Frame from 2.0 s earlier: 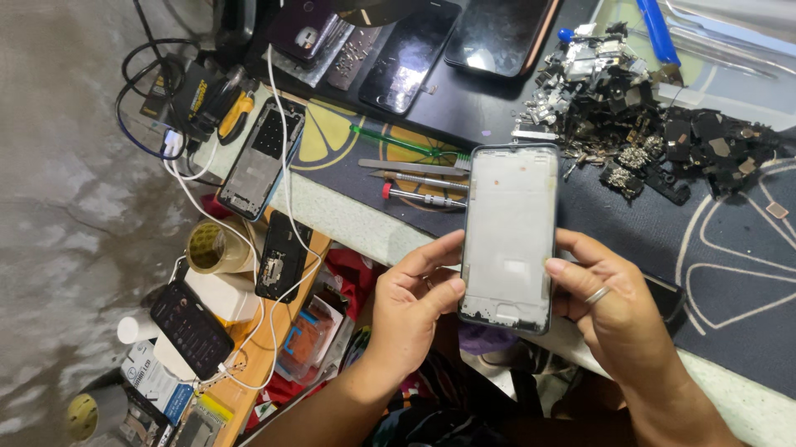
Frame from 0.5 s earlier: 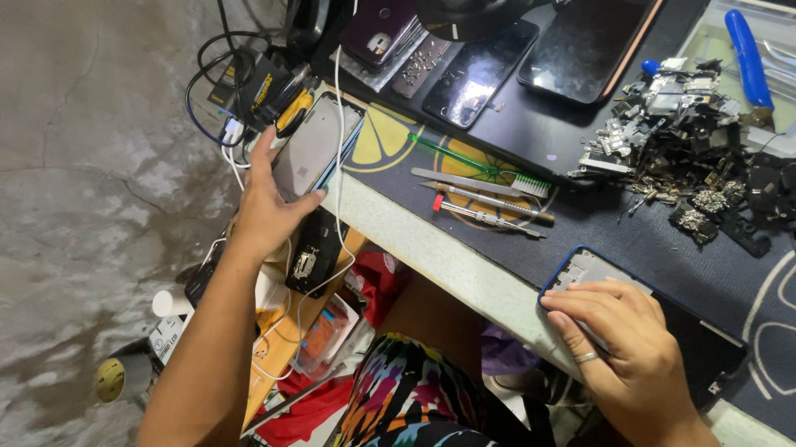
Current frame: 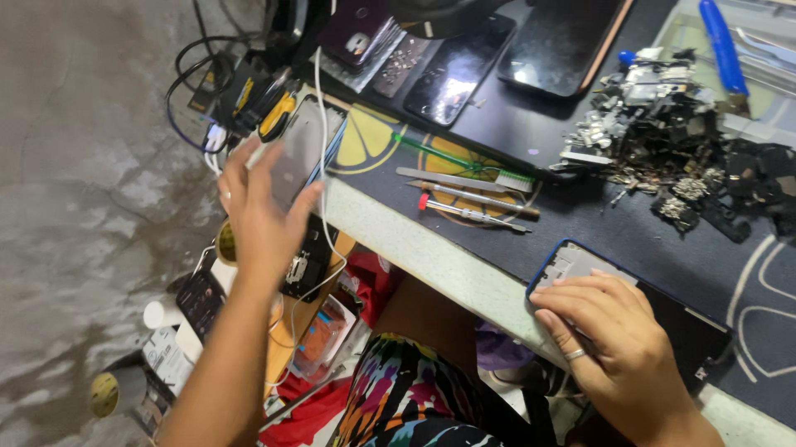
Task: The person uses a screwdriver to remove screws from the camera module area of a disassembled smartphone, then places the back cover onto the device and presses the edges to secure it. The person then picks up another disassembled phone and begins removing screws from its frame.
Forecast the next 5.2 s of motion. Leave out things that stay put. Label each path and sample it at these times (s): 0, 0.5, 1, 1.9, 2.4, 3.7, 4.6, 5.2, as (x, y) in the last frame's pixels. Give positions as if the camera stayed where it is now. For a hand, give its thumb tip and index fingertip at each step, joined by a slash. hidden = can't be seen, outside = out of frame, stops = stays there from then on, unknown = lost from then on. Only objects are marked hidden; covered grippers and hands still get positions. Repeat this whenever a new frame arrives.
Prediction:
blue-edged phone frame with grey and black inside: (631, 317) (613, 314) (586, 273) (594, 285) stops
black phone screen with metal backing: (459, 71) (459, 71) (459, 71) (459, 71) (459, 71) (682, 260) (709, 203) (708, 204)
left hand: (320, 188)/(279, 148) (504, 234)/(513, 224) (490, 210)/(502, 201) (495, 225)/(507, 217) (467, 165)/(475, 142) (640, 329)/(645, 321) (604, 191)/(605, 174) (610, 189)/(604, 173)
right hand: (542, 318)/(541, 299) (626, 386)/(643, 291) (611, 342)/(634, 263) (670, 379)/(709, 306) (613, 360)/(636, 281) (671, 285)/(666, 249) (745, 275)/(735, 246) (738, 277)/(744, 257)

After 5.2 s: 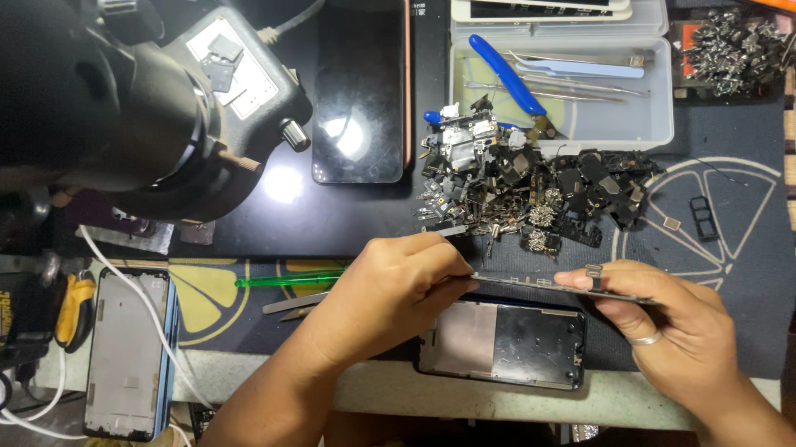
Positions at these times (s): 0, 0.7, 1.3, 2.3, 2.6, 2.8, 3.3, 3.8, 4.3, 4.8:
black phone screen with metal backing: (560, 287) (575, 301) (563, 298) (567, 310) (569, 315) (548, 330) (552, 269) (510, 342) (522, 314) (537, 311)
silver screwdriver with red cap: hidden hidden hidden hidden hidden hidden (334, 354) (314, 371) outside (569, 406)
left hand: (471, 288)/(459, 276) (476, 291)/(466, 281) (468, 299)/(461, 290) (463, 291)/(464, 280) (471, 295)/(468, 283) (455, 298)/(441, 274) (328, 367)/(316, 353) (304, 380)/(295, 364) outside/(339, 396) (590, 406)/(606, 434)
right hand: (601, 301)/(598, 280) (595, 316)/(589, 294) (584, 307)/(576, 282) (579, 325)/(587, 301) (579, 323)/(587, 299) (575, 331)/(579, 309) (592, 288)/(600, 288) (531, 339)/(534, 316) (542, 322)/(530, 296) (527, 316)/(520, 290)

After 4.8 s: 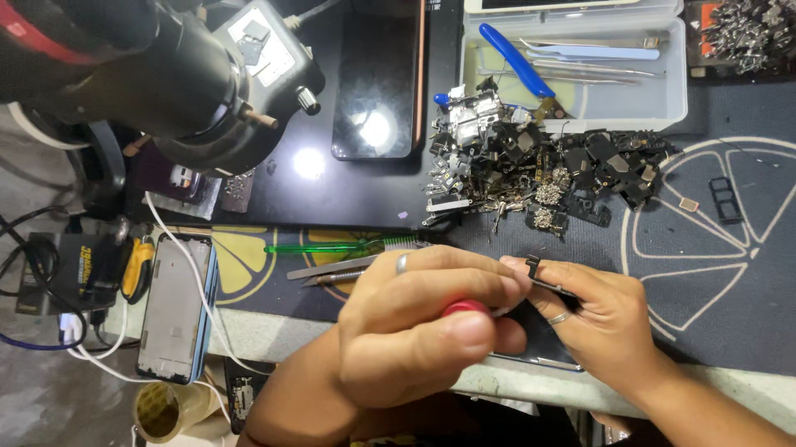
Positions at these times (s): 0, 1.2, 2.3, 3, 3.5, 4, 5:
black phone screen with metal backing: (529, 279) (530, 284) hidden hidden hidden hidden (483, 267)
silver screwdriver with red cap: (479, 310) (513, 278) (535, 269) (537, 267) (544, 263) (535, 258) (534, 259)
left hand: (521, 329)/(487, 318) (524, 286)/(539, 275) (520, 287)/(572, 270) (537, 295)/(566, 270) (522, 288)/(572, 268) (550, 292)/(569, 256) (537, 278)/(559, 263)

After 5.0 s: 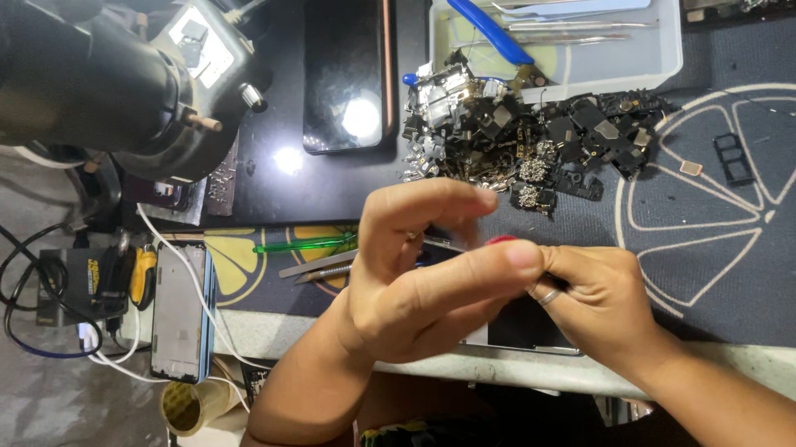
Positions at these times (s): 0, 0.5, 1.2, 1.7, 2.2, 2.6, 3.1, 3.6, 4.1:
black phone screen with metal backing: (479, 252) (472, 252) (491, 255) (488, 253) (523, 266) (523, 267) (522, 269) (509, 258) (510, 299)
silver screwdriver with red cap: (502, 243) (504, 244) (485, 227) (484, 228) (499, 231) (511, 246) (506, 230) (440, 235) (333, 223)
left hand: (513, 264)/(520, 248) (506, 264)/(528, 249) (518, 254)/(491, 206) (518, 246)/(471, 203) (515, 262)/(526, 226) (517, 268)/(529, 240) (518, 259)/(519, 226) (490, 247)/(387, 214) (389, 209)/(251, 208)
right hand: (524, 279)/(516, 256) (526, 277)/(518, 254) (521, 276)/(513, 249) (521, 279)/(510, 248) (519, 277)/(511, 250) (525, 280)/(517, 262) (521, 281)/(512, 250) (522, 276)/(521, 250) (564, 333)/(521, 302)

